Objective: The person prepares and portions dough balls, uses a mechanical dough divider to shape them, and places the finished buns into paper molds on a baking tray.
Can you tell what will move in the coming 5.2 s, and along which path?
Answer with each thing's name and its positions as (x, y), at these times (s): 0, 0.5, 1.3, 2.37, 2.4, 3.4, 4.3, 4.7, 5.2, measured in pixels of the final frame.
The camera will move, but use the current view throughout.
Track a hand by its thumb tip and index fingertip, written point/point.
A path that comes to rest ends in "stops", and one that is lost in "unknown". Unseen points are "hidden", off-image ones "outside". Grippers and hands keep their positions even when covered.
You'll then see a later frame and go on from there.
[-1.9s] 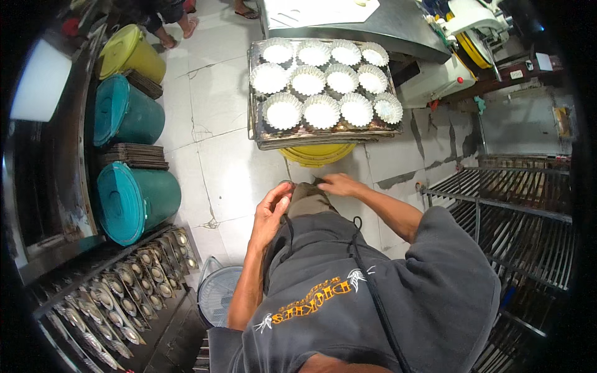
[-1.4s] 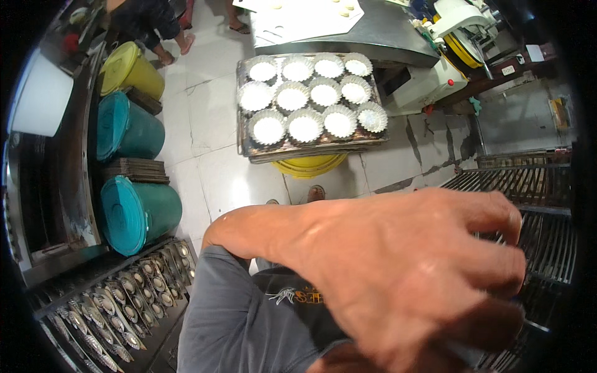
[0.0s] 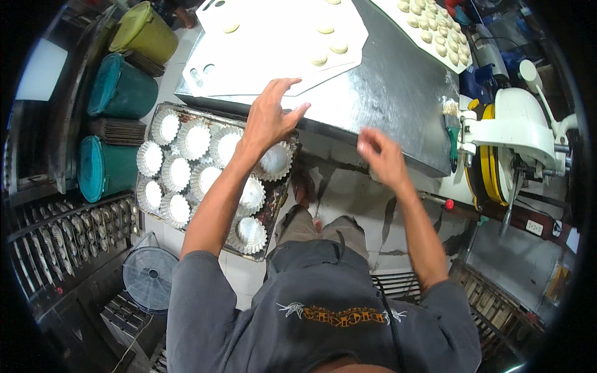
round dough ball: (319, 59) (323, 61) hidden hidden hidden hidden hidden (357, 104) (361, 104)
round dough ball: (339, 47) (346, 46) (415, 126) (412, 126) (411, 126) (407, 132) (400, 116) (396, 110) (393, 116)
left hand: (307, 107)/(297, 81) (327, 65)/(324, 49) (354, 102)/(354, 94) (352, 103)/(354, 96) (355, 98)/(357, 91) (340, 108)/(341, 102) (364, 111)/(368, 103) (360, 108)/(340, 79) (372, 81)/(365, 70)
right hand: (361, 147)/(362, 132) (343, 53)/(344, 39) (407, 125)/(409, 119) (406, 121)/(406, 117) (403, 113)/(404, 108) (406, 122)/(406, 119) (383, 120)/(385, 115) (391, 92)/(393, 96) (381, 84)/(386, 84)

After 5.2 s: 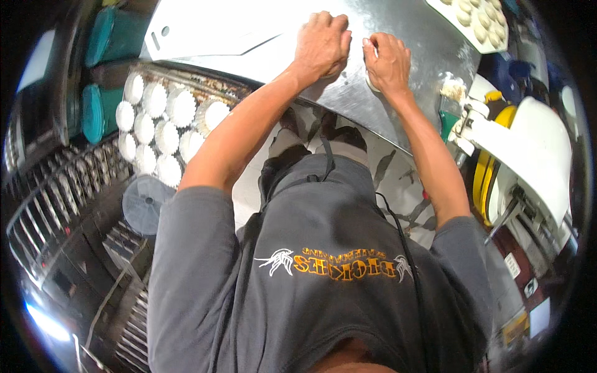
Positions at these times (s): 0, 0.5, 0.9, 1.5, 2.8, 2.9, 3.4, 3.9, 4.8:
round dough ball: (327, 64) (334, 64) (184, 104) stops
round dough ball: (372, 82) (386, 82) (210, 118) stops
round dough ball: outside outside outside outside (373, 51) (378, 58) hidden hidden (389, 86)
left hand: (351, 38)/(345, 24) (339, 75)/(328, 56) (193, 105)/(182, 96) outside (327, 66)/(334, 57) (344, 67)/(351, 57) (332, 53)/(337, 46) (326, 43)/(335, 36) (309, 56)/(315, 51)
right hand: (365, 42)/(373, 43) (388, 85)/(386, 72) (223, 116)/(218, 106) outside (395, 84)/(398, 80) (376, 58)/(380, 54) (376, 56)/(381, 55) (370, 60)/(376, 56) (386, 78)/(389, 76)

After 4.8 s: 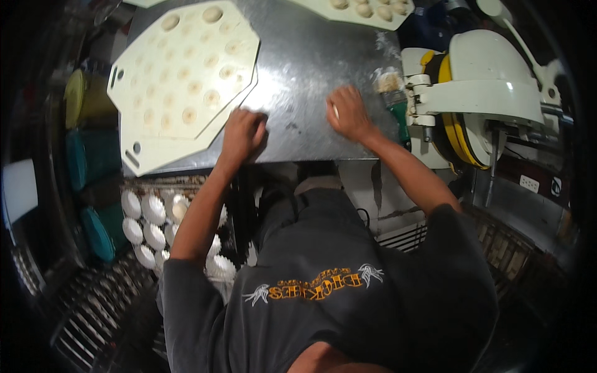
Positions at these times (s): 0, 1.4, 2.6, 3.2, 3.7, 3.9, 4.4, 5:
round dough ball: (335, 112) (339, 111) (156, 209) stops
round dough ball: (171, 21) (171, 21) (171, 21) (171, 21) (179, 23) (179, 13) (179, 242) (182, 235)
round dough ball: (213, 14) (213, 14) (213, 14) (213, 14) (219, 18) (227, 15) (164, 189) (156, 233)
left hand: (260, 124)/(263, 118) (300, 98)/(282, 94) (135, 203)/(123, 202) (170, 76)/(158, 74) (184, 20)/(176, 26) (189, 11)/(178, 10) (188, 231)/(175, 226) (186, 226)/(177, 220)
right hand: (330, 107)/(331, 104) (343, 114)/(340, 103) (265, 145)/(267, 136) (234, 40)/(239, 33) (221, 18)/(232, 11) (224, 13)/(230, 3) (167, 192)/(159, 177) (187, 177)/(185, 168)

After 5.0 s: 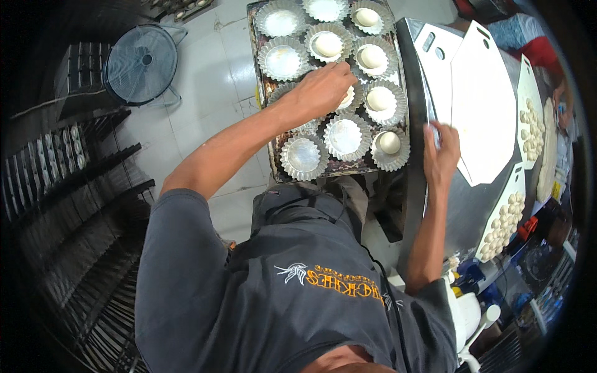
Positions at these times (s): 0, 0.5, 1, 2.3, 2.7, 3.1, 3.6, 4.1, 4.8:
round dough ball: (344, 95) hidden hidden hidden hidden hidden hidden (361, 123) (361, 123)
metal locking pliers: hidden hidden (339, 260) (339, 260) (343, 245) (333, 277) (333, 327) (376, 354) (421, 348)
left hand: (344, 94)/(352, 82) (366, 135)/(376, 130) (337, 293)/(344, 294) (328, 245)/(330, 241) (330, 232)/(334, 230) (331, 265)/(328, 262) (318, 315)/(320, 310) (379, 370)/(393, 361) (434, 361)/(427, 362)
right hand: (428, 127)/(432, 123) (362, 235)/(369, 230) (310, 296)/(314, 295) (295, 296)/(295, 298) (299, 298)/(299, 300) (304, 298)/(303, 301) (331, 325)/(334, 316) (363, 358)/(382, 359) (402, 363)/(417, 367)

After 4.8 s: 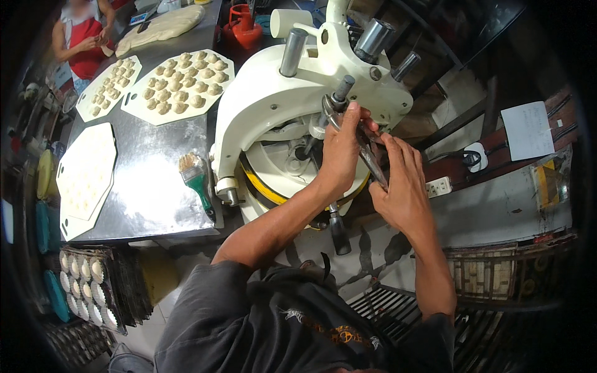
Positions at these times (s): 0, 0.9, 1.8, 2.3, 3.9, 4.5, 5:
metal locking pliers: (355, 140) (362, 140) (363, 139) (365, 127) (361, 122) (365, 125) (385, 124)
left hand: (351, 102)/(369, 117) (389, 121)/(380, 136) (389, 121)/(380, 136) (382, 168)/(380, 148) (356, 96)/(346, 82) (359, 90)/(348, 84) (366, 81)/(348, 76)
right hand: (382, 182)/(389, 135) (384, 180)/(392, 142) (382, 169)/(389, 139) (397, 137)/(382, 107) (390, 128)/(378, 102) (398, 145)/(388, 115) (402, 158)/(397, 124)

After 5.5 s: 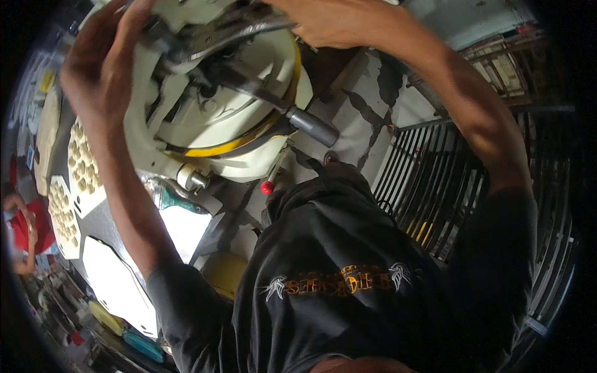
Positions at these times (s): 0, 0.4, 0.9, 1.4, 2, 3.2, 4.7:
metal locking pliers: (233, 33) (365, 96) (342, 60) (303, 40) hidden hidden hidden
white octagonal plate of dough pieces: (84, 168) (84, 168) (84, 168) (84, 168) (84, 168) (84, 168) (120, 287)
left hand: (131, 17)/(124, 4) (70, 75)/(69, 72) (228, 259)/(226, 263) (312, 256)/(309, 263) (310, 263)/(310, 260) (95, 220)/(89, 211) (178, 297)/(164, 296)
right hand: (295, 20)/outside (377, 112)/(377, 97) (347, 75)/(349, 66) (309, 49)/(307, 41) (364, 188)/(365, 179) (137, 117)/(146, 109) (168, 259)/(172, 263)

